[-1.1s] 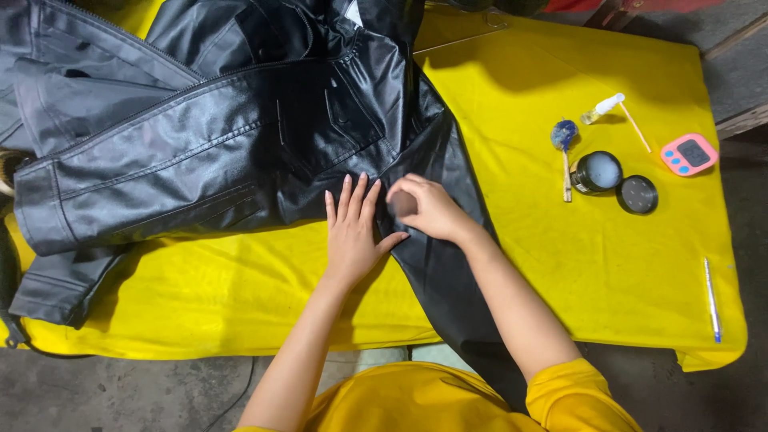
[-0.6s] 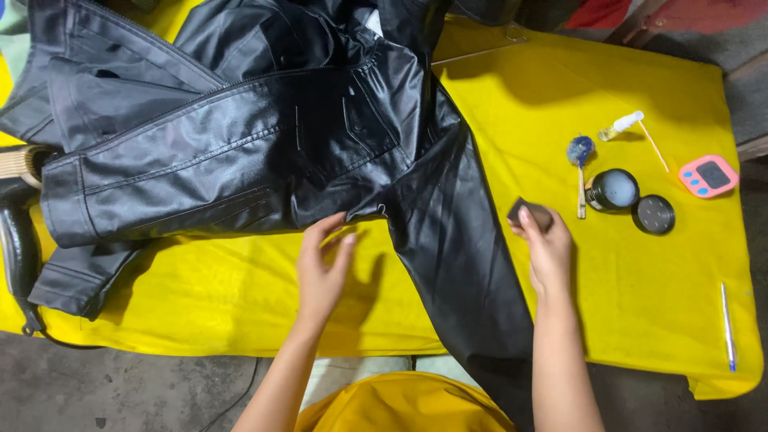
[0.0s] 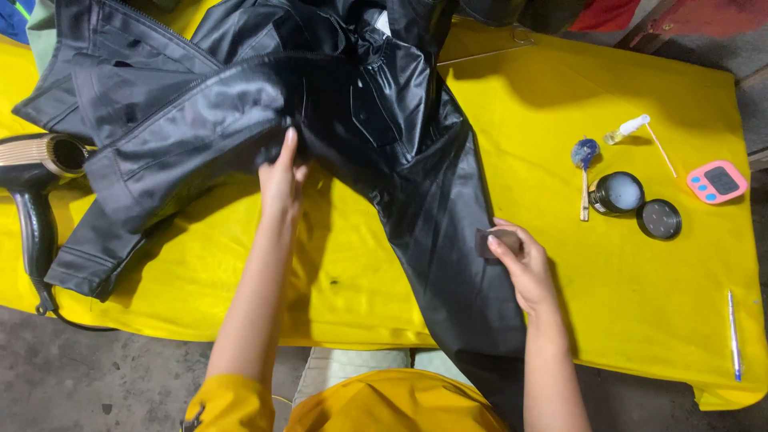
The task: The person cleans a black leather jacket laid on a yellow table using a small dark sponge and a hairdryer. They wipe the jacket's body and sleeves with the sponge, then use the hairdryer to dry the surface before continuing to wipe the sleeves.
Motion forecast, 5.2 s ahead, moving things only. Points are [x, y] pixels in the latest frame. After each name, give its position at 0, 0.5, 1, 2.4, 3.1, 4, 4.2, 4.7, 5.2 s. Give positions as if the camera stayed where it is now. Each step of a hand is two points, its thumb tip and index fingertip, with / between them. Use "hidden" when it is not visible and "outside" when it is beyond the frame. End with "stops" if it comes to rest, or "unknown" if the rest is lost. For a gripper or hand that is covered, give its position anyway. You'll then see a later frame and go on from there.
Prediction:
black leather jacket: [300, 108] [318, 94] [321, 95] [319, 102] [329, 106] stops
small dark sponge: [496, 244] [517, 206] [460, 209] [487, 216] [491, 217] [637, 189] [632, 189] [626, 194] [624, 193]
left hand: [295, 124]/[283, 141] [325, 154]/[311, 169] [442, 261]/[425, 237] [441, 193]/[434, 187] [192, 231]/[183, 223] [481, 262]/[469, 216] stops
right hand: [488, 239]/[491, 230] [497, 211]/[533, 186] [455, 224]/[456, 196] [477, 223]/[494, 197] [478, 224]/[496, 205] [631, 208]/[653, 194] [627, 206]/[645, 192] [609, 199]/[626, 195] [605, 196]/[619, 195]

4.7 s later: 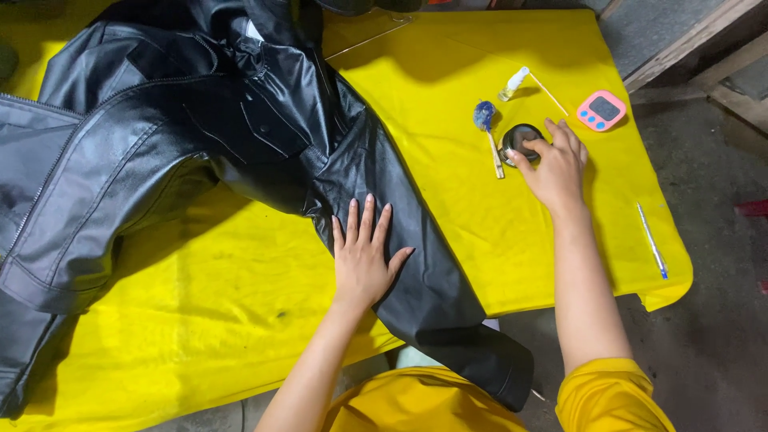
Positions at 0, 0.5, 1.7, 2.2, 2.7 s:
small dark sponge: [526, 144] [525, 144] [530, 142] [517, 129] [399, 196]
left hand: [413, 246]/[391, 206] [414, 247]/[391, 206] [412, 248]/[390, 207] [456, 293]/[438, 243] [454, 294]/[436, 244]
right hand: [513, 153]/[527, 145] [510, 151]/[522, 147] [525, 143]/[537, 136] [523, 136]/[545, 112] [399, 211]/[393, 183]

